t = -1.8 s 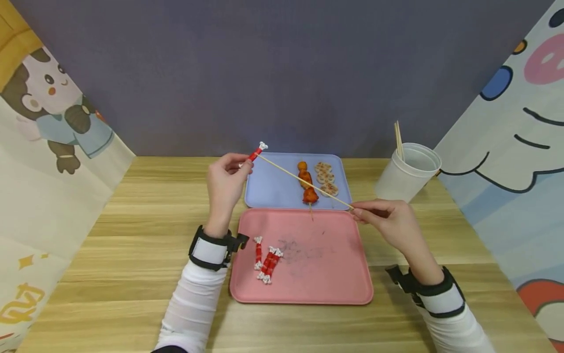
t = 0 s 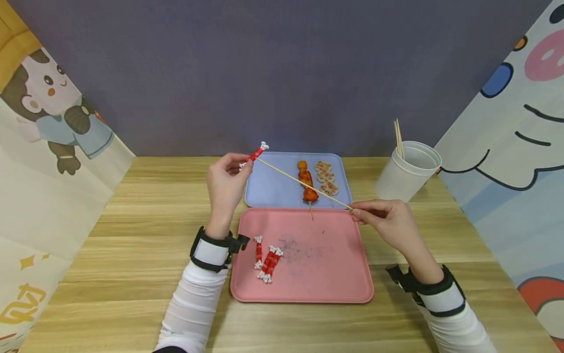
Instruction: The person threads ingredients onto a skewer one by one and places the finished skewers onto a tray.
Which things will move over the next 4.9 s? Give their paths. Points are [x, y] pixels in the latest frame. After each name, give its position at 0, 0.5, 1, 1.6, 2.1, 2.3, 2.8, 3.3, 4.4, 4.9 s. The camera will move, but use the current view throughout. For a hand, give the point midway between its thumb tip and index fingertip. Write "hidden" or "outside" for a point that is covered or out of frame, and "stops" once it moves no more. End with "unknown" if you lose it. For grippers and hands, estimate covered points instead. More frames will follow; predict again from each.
red and white wrapped candy: [256, 154] [253, 154] [255, 155] [256, 155] [257, 155] [256, 155] [258, 155] [258, 156] [291, 174] [312, 193]
left hand: [251, 159] [249, 158] [251, 158] [252, 159] [253, 159] [254, 158] [257, 159] [257, 161] [288, 179] [311, 201]
right hand: [356, 210] [357, 210] [357, 210] [357, 210] [358, 210] [357, 210] [354, 212] [352, 213] [345, 216] [342, 217]

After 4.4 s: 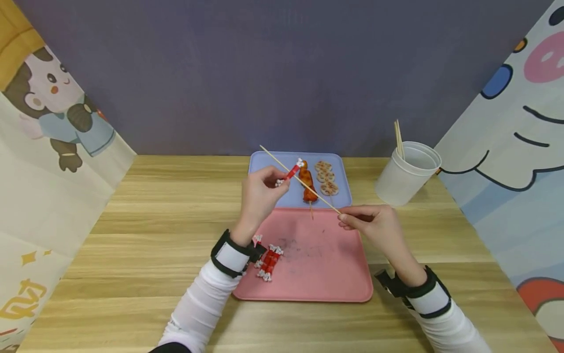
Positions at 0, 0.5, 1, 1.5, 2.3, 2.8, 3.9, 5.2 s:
wooden skewer: [302, 181] [303, 184] [301, 185] [301, 183] [336, 182] [342, 179] [320, 172] [306, 176]
red and white wrapped candy: [292, 173] [313, 192] [321, 199] [324, 198] [355, 198] [361, 195] [340, 189] [330, 192]
red and white wrapped candy: [258, 249] [258, 249] [258, 249] [258, 249] [258, 249] [259, 251] [265, 190] [256, 143]
left hand: [288, 178] [311, 200] [321, 209] [318, 207] [262, 241] [260, 247] [263, 195] [254, 146]
right hand: [345, 215] [342, 216] [341, 218] [345, 216] [376, 211] [381, 209] [362, 201] [353, 204]

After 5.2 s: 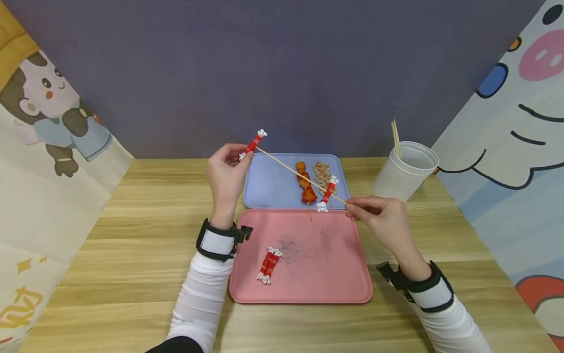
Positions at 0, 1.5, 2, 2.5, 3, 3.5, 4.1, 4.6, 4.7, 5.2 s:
wooden skewer: [303, 177] [307, 180] [307, 175] [307, 176] [307, 176] [307, 175] [329, 177] [342, 179] stops
red and white wrapped candy: [328, 193] [328, 194] [324, 193] [325, 193] [322, 193] [322, 192] [347, 193] [359, 195] stops
red and white wrapped candy: [253, 145] [261, 150] [302, 172] [308, 178] [315, 184] [314, 184] [339, 185] [350, 187] stops
left hand: [251, 149] [261, 154] [302, 176] [307, 183] [314, 190] [313, 188] [284, 224] [267, 259] [265, 263] [260, 268]
right hand: [351, 205] [352, 206] [345, 209] [346, 209] [343, 209] [341, 209] [368, 207] [379, 208] stops

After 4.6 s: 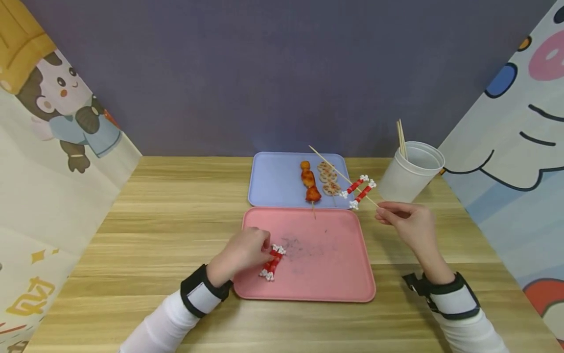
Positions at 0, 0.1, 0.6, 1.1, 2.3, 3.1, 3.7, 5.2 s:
wooden skewer: [346, 178] [348, 178] [349, 177] [349, 177] [323, 170] [305, 178] [301, 176] [306, 181]
red and white wrapped candy: [363, 194] [365, 194] [366, 193] [366, 193] [342, 187] [328, 194] stops
red and white wrapped candy: [354, 186] [356, 186] [357, 185] [357, 185] [332, 180] [319, 187] stops
red and white wrapped candy: [271, 260] [271, 260] [270, 256] [267, 256] [263, 195] [259, 163] [252, 144] [260, 150]
left hand: [271, 256] [269, 260] [264, 264] [261, 264] [257, 202] [255, 168] [248, 150] [256, 155]
right hand: [383, 208] [385, 208] [386, 208] [387, 208] [365, 200] [352, 206] stops

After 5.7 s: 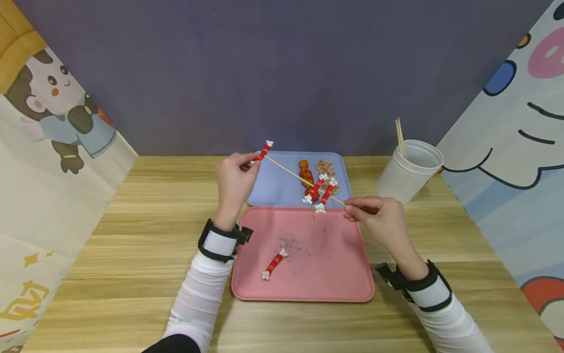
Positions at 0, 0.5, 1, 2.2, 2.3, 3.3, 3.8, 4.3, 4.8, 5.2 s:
wooden skewer: [307, 182] [304, 178] [305, 179] [305, 178] [305, 177] [328, 186] [343, 188] [345, 187] [342, 188] [319, 186]
red and white wrapped candy: [327, 195] [321, 195] [322, 196] [319, 197] [319, 197] [343, 202] [358, 204] [359, 203] [357, 204] [338, 203]
red and white wrapped candy: [316, 188] [313, 188] [314, 188] [312, 188] [312, 187] [335, 195] [350, 196] [352, 195] [350, 196] [329, 195]
red and white wrapped candy: [263, 153] [293, 169] [299, 172] [303, 177] [303, 176] [326, 185] [342, 187] [344, 187] [341, 188] [318, 185]
red and white wrapped candy: [274, 264] [274, 264] [274, 264] [274, 264] [274, 264] [274, 264] [274, 264] [274, 264] [274, 266] [264, 197]
left hand: [260, 157] [290, 173] [297, 177] [301, 182] [301, 182] [281, 227] [275, 251] [267, 272] [266, 265] [258, 205]
right hand: [350, 207] [342, 211] [343, 212] [338, 214] [336, 215] [360, 218] [375, 218] [377, 218] [375, 218] [360, 219]

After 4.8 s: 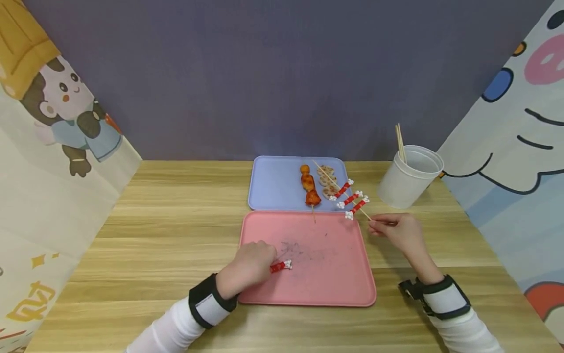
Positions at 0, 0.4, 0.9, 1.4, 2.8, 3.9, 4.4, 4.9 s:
wooden skewer: [344, 191] [321, 189] [309, 192] [307, 192] [308, 193] [308, 195] stops
red and white wrapped candy: [358, 207] [339, 206] [331, 208] stops
red and white wrapped candy: [351, 199] [330, 198] [320, 202] stops
red and white wrapped candy: [342, 191] [320, 188] [307, 192] stops
red and white wrapped candy: [277, 268] [267, 199] [258, 166] [264, 154] [265, 155] [267, 160] [269, 163] [270, 164]
left hand: [268, 267] [261, 207] [255, 171] [258, 160] [260, 160] [264, 163] [265, 166] [267, 169]
right hand: [376, 221] [361, 222] [353, 223] [351, 223] [350, 224] stops

